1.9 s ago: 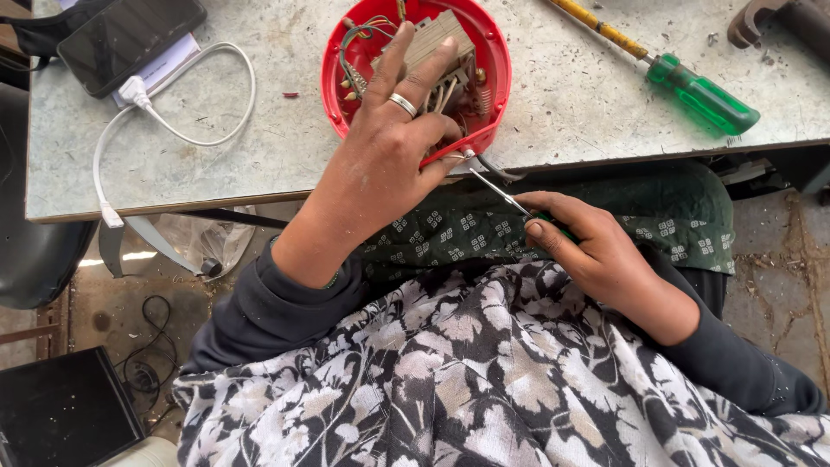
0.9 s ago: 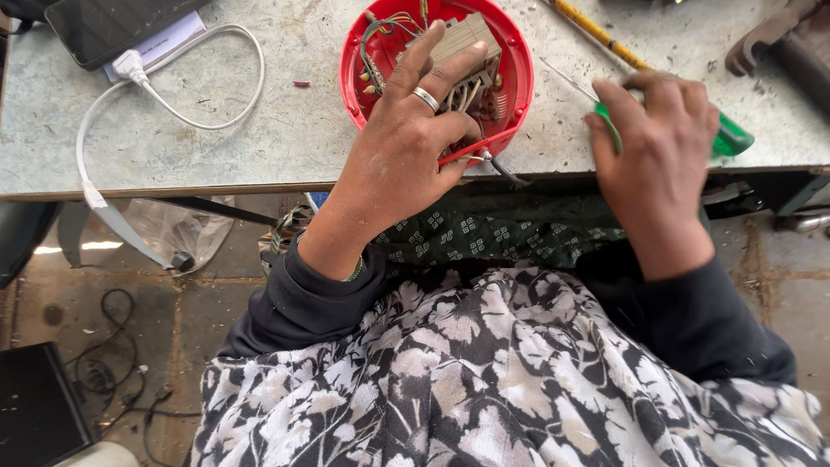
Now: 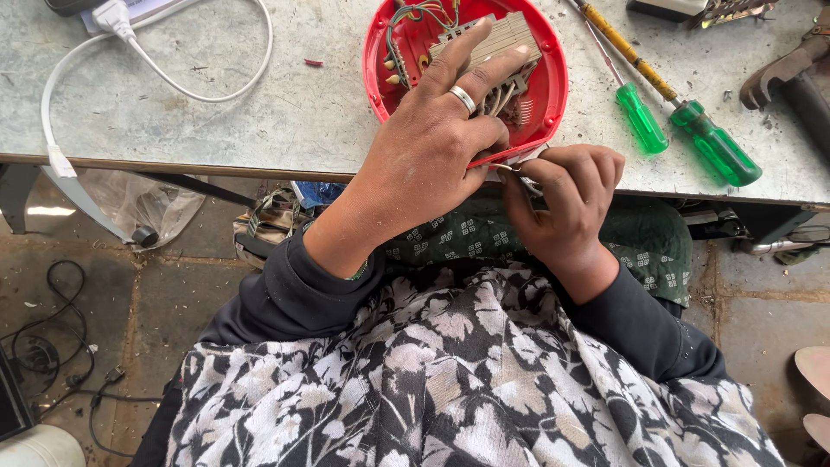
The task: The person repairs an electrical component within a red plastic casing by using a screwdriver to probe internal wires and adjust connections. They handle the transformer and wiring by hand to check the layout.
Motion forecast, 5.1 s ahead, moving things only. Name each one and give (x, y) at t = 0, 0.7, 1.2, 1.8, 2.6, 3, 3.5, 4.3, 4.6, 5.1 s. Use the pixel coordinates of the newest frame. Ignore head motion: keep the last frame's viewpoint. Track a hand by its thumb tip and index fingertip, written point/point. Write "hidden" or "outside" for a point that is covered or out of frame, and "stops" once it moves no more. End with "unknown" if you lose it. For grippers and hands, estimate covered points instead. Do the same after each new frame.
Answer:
right hand: (502, 173)/(523, 169) (515, 188)/(500, 171) (532, 184)/(521, 157) (530, 188)/(521, 160) (529, 192)/(517, 159) (530, 203)/(512, 171) (515, 183)/(527, 175) (516, 174)/(526, 168) stops

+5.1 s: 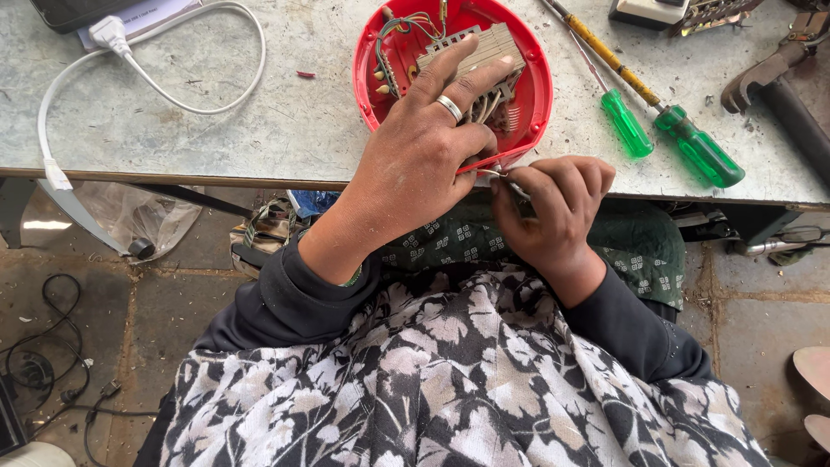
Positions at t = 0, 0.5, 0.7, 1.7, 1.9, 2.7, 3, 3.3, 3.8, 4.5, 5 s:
red plastic casing with transformer and wiring: (453, 79) (451, 77) (452, 76) (454, 84) (456, 88) (470, 120) (469, 113) (473, 112) (457, 92) (453, 92) (447, 94)
left hand: (485, 169)/(479, 156) (487, 167)/(481, 154) (486, 167)/(479, 153) (487, 187)/(473, 170) (478, 160)/(467, 172) (475, 182)/(496, 181) (466, 165)/(489, 169) (464, 164)/(473, 180) (474, 164)/(481, 175) (485, 191)/(477, 176) (471, 182)/(479, 167)
right hand: (497, 183)/(511, 176) (499, 179)/(508, 170) (493, 184)/(504, 175) (517, 203)/(541, 193) (572, 175)/(589, 162) (570, 214)/(523, 181) (577, 218)/(522, 193) (578, 211)/(527, 178) (639, 223)/(626, 165) (648, 166)/(656, 150) (685, 194)/(686, 175)

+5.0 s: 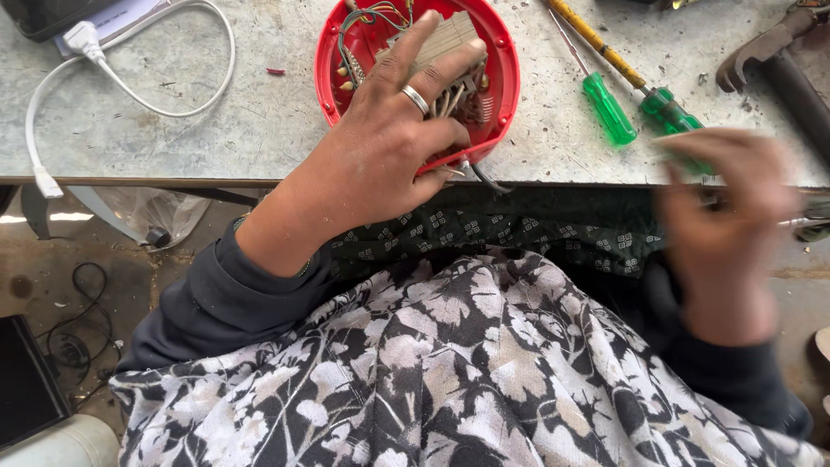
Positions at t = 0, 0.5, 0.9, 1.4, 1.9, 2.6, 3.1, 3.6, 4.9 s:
small green-handled screwdriver: (589, 77) (589, 77) (589, 77) (589, 77) (589, 77) (589, 77) (600, 72) (601, 224) (567, 239)
red plastic casing with transformer and wiring: (418, 75) (420, 85) (439, 96) (437, 95) (438, 96) (438, 96) (435, 98) (431, 105) (432, 109)
left hand: (447, 165)/(453, 150) (464, 161)/(463, 155) (499, 171)/(489, 165) (498, 173)/(488, 167) (496, 175)/(488, 165) (496, 175)/(487, 163) (490, 175)/(483, 170) (490, 182)/(476, 176) (485, 180)/(473, 178)
right hand: (667, 172)/(668, 153) (481, 184)/(503, 167) (517, 174)/(533, 166) (513, 175)/(522, 171) (525, 179)/(532, 169) (523, 181)/(529, 169) (602, 117)/(615, 88) (596, 241)/(596, 207) (560, 252)/(567, 224)

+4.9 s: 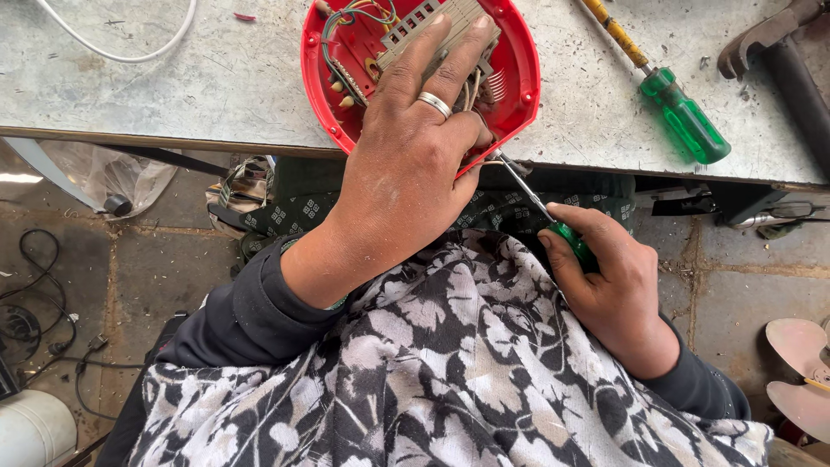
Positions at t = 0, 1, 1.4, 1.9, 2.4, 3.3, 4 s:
small green-handled screwdriver: (554, 223) (551, 216) (554, 211) (551, 221) (548, 223) (569, 216) (557, 219)
left hand: (472, 156)/(460, 153) (479, 152)/(464, 149) (480, 152)/(465, 150) (486, 156)/(469, 157) (480, 163)/(472, 155) (487, 138)/(479, 132) (496, 120)/(493, 126)
right hand: (544, 237)/(554, 208) (549, 229)/(547, 193) (551, 226)/(550, 191) (551, 235)/(549, 196) (544, 238)/(548, 200) (564, 230)/(570, 203) (555, 233)/(560, 205)

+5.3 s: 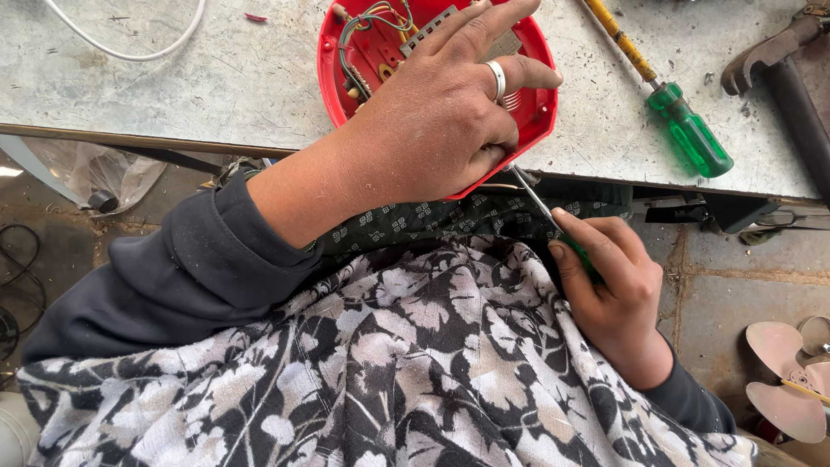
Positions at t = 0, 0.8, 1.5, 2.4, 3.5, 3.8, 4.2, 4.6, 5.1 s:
left hand: (491, 140)/(491, 149) (503, 137)/(506, 143) (503, 133)/(504, 133) (506, 139)/(508, 128) (509, 137)/(510, 129) (505, 137)/(506, 129) (510, 139)/(512, 130) (505, 132)/(506, 127) (492, 127)/(494, 129)
right hand: (557, 243)/(560, 212) (559, 236)/(562, 205) (558, 234)/(563, 203) (559, 239)/(563, 207) (572, 230)/(555, 211) (561, 232)/(570, 207) (582, 238)/(576, 205) (582, 240)/(575, 204) (566, 239)/(557, 212)

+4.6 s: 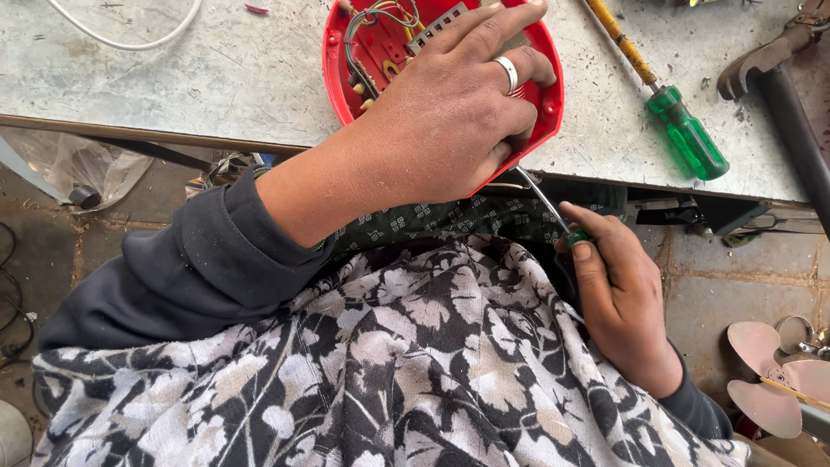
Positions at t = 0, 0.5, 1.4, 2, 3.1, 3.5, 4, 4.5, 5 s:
small green-handled screwdriver: (571, 233) (554, 232) (547, 228) (546, 236) (551, 238) (563, 233) (561, 220) (569, 223) (563, 232)
red plastic casing with transformer and wiring: (442, 77) (433, 83) (425, 73) (431, 76) (442, 77) (442, 82) (440, 78) (443, 82) (449, 79)
left hand: (502, 132)/(503, 127) (489, 126)/(491, 128) (473, 137)/(469, 137) (479, 138)/(469, 144) (489, 137)/(483, 140) (488, 138)/(489, 137) (492, 135)/(494, 129) (494, 131)/(494, 125) (504, 134)/(499, 140)
right hand: (576, 241)/(570, 205) (560, 239)/(552, 213) (546, 242)/(545, 211) (541, 249)/(548, 213) (555, 250)/(555, 211) (556, 246)/(568, 211) (568, 230)/(570, 200) (568, 239)/(569, 209) (570, 240)/(559, 216)

